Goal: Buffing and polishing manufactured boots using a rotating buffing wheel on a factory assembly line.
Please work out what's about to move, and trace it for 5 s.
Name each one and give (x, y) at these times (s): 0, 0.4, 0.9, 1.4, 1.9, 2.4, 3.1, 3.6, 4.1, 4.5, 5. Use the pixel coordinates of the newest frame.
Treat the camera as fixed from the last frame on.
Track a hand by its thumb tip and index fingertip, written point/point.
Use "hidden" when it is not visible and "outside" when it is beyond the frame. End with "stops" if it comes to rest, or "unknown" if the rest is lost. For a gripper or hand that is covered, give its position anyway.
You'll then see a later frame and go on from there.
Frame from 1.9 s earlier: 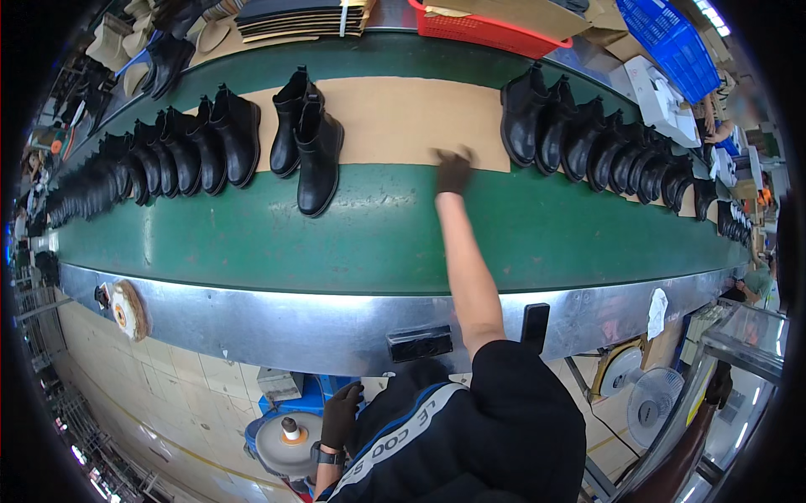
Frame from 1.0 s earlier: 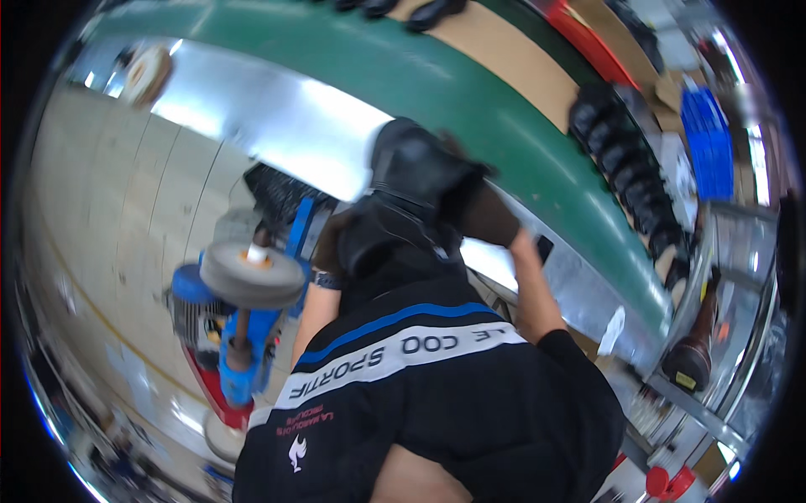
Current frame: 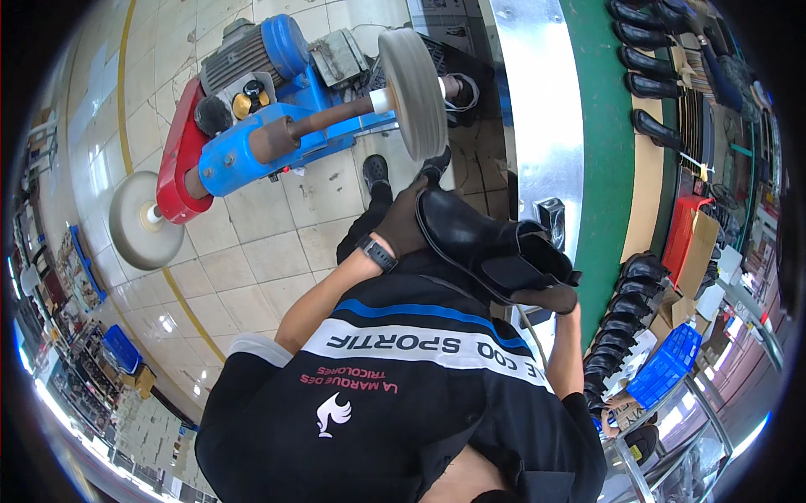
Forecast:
black leather ankle boot: (494, 249) (471, 211) (444, 180) (429, 214) (429, 208) (430, 181) (442, 162) (456, 207) (445, 176) (455, 227) (477, 227)
left hand: (429, 178)/(459, 191) (404, 150)/(446, 152) (388, 116)/(424, 122) (394, 146)/(431, 147) (401, 140)/(433, 145) (394, 166)/(390, 158) (488, 110)/(504, 102) (458, 243)/(462, 230) (397, 131)/(414, 129) (420, 188)/(422, 184) (441, 220)/(447, 181)
right hand: (511, 295)/(516, 248) (468, 247)/(465, 237) (437, 206)/(429, 197) (447, 249)/(450, 188) (446, 238)/(446, 195) (467, 169)/(443, 178) (415, 222)/(429, 176) (465, 202)/(435, 209) (419, 180)/(426, 165) (446, 217)/(441, 202) (498, 203)/(454, 209)

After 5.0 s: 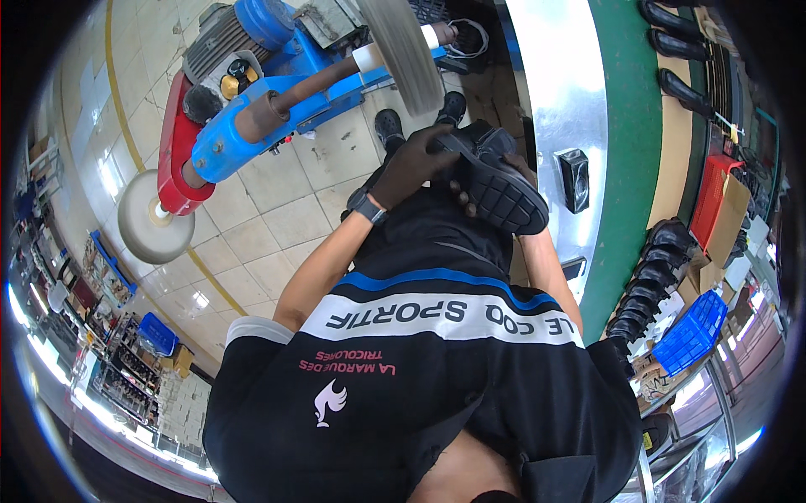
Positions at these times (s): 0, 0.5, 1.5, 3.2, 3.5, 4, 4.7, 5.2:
black leather ankle boot: (494, 180) (513, 239) (461, 251) (455, 205) (438, 170) (420, 156) (400, 159) (422, 160)
left hand: (451, 177)/(454, 135) (464, 202)/(474, 183) (429, 203)/(438, 188) (355, 144)/(357, 121) (425, 125)/(431, 115) (400, 104)/(411, 110) (369, 134)/(374, 136) (414, 138)/(426, 130)
right hand: (511, 156)/(463, 165) (552, 188)/(487, 195) (537, 182)/(480, 201) (508, 164)/(458, 179) (467, 153)/(436, 155) (436, 135)/(415, 135) (421, 191)/(446, 140) (458, 209)/(463, 152)

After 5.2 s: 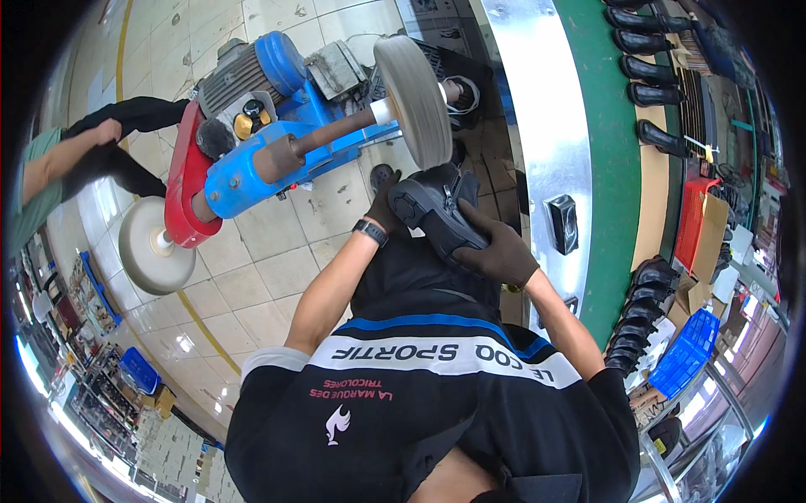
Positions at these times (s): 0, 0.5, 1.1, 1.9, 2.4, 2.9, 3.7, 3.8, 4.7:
black leather ankle boot: (437, 211) (442, 217) (466, 203) (401, 183) (510, 227) (656, 282) (653, 268) stops
black polishing wax block: (562, 224) (562, 224) (562, 224) (562, 224) (562, 224) (562, 224) (543, 220) (533, 227) (436, 174)
left hand: (416, 193)/(426, 186) (422, 176)/(421, 160) (410, 140)/(445, 151) (376, 158)/(384, 156) (401, 211)/(401, 201) (453, 205)/(454, 201) (385, 219)/(388, 213) (367, 230)/(370, 219) (331, 237)/(338, 234)
right hand: (463, 258)/(465, 205) (457, 244)/(457, 211) (497, 198)/(482, 188) (437, 142)/(408, 148) (465, 195)/(478, 183) (620, 242)/(616, 242) (522, 228)/(538, 215) (520, 233)/(535, 217) (428, 193)/(451, 140)

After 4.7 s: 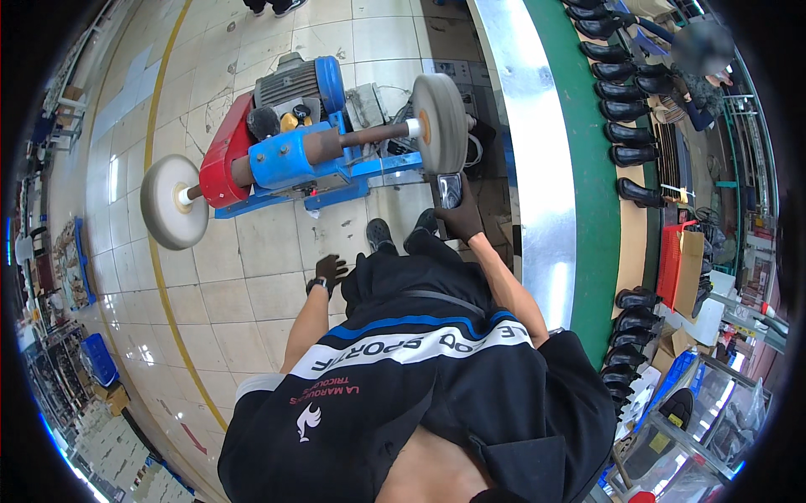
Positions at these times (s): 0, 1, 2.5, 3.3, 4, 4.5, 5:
black leather ankle boot: (640, 194) (640, 194) (491, 256) (462, 238) (452, 244) (434, 222) (451, 208)
black polishing wax block: (448, 191) (529, 259) (561, 247) stops
left hand: (335, 254)/(341, 255) (423, 195)/(429, 189) (434, 191)/(464, 198) (417, 168)/(450, 178) (430, 177)/(452, 178) (400, 173)/(400, 175) (502, 159)/(505, 156)
right hand: (438, 212)/(462, 170) (522, 251)/(536, 252) (509, 260)/(499, 247) (465, 270)/(472, 238) (468, 253)/(476, 216) (476, 205)/(460, 210) (428, 239)/(441, 205)

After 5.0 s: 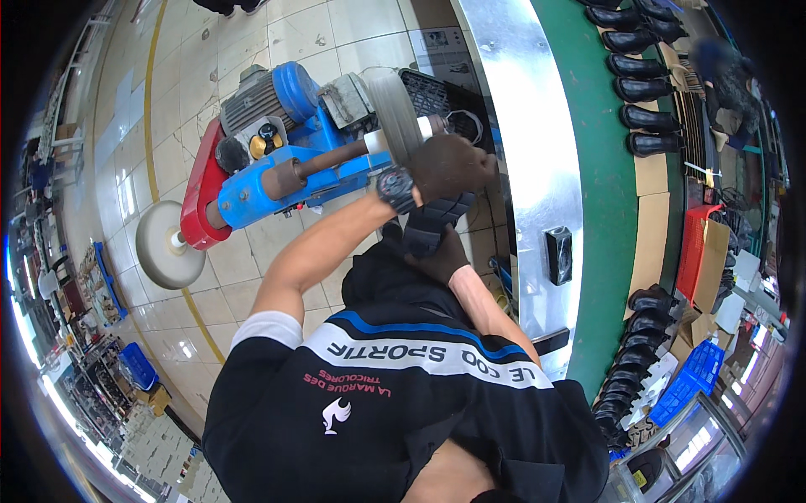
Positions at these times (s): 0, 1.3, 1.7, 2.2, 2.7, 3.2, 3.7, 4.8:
black leather ankle boot: (437, 211) (437, 236) (427, 231) (462, 242) (446, 231) (435, 227) (426, 211) (672, 306)
left hand: (476, 166)/(480, 162) (396, 187)/(412, 189) (390, 222)/(390, 216) (418, 215)/(420, 208) (420, 201)/(425, 188) (407, 197)/(416, 197) (397, 217)/(405, 203) (622, 225)/(619, 230)
right hand: (405, 257)/(421, 215) (437, 230)/(423, 234) (435, 263)/(454, 221) (474, 250)/(464, 237) (478, 227)/(435, 233) (464, 216)/(428, 217) (453, 206)/(432, 200) (630, 307)/(639, 277)

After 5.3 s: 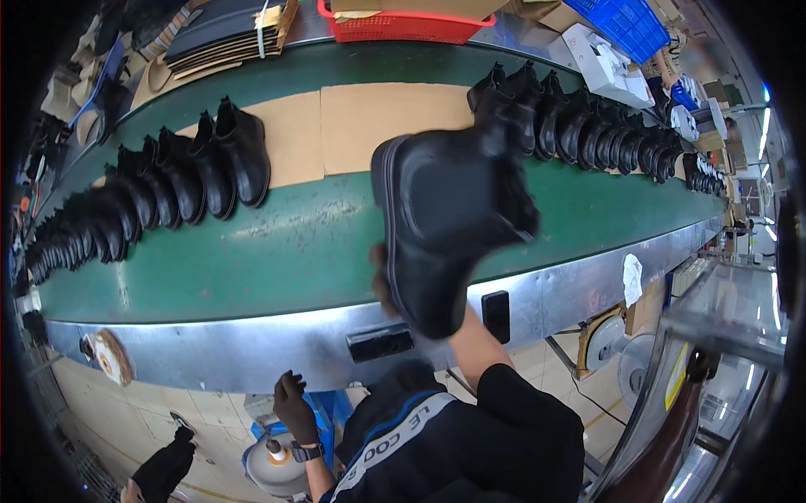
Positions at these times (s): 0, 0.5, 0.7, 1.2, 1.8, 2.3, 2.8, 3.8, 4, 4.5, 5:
black leather ankle boot: (447, 220) (467, 106) (469, 123) stops
black leather ankle boot: (244, 151) (244, 151) (244, 151) (244, 147) (272, 427) (359, 479) (344, 461) (341, 474) (350, 467) (335, 452) (332, 483)
left hand: (287, 382)/(292, 376) (314, 398)/(317, 394) (319, 402)/(323, 401) (329, 408)/(330, 402) (311, 384)/(260, 379) (327, 434)/(338, 411) (315, 429)/(312, 410) (316, 423)/(313, 414) (325, 409)/(325, 398) (322, 423)/(321, 417) (290, 460)/(300, 458)
right hand: (439, 228)/(389, 238) (481, 129)/(456, 117) (478, 161)/(468, 155) (246, 163)/(282, 122) (317, 392)/(285, 348) (400, 465)/(351, 447) (382, 428)/(372, 421) (364, 439)/(330, 440) (378, 436)/(344, 443) (342, 432)/(341, 429) (376, 440)/(355, 427)

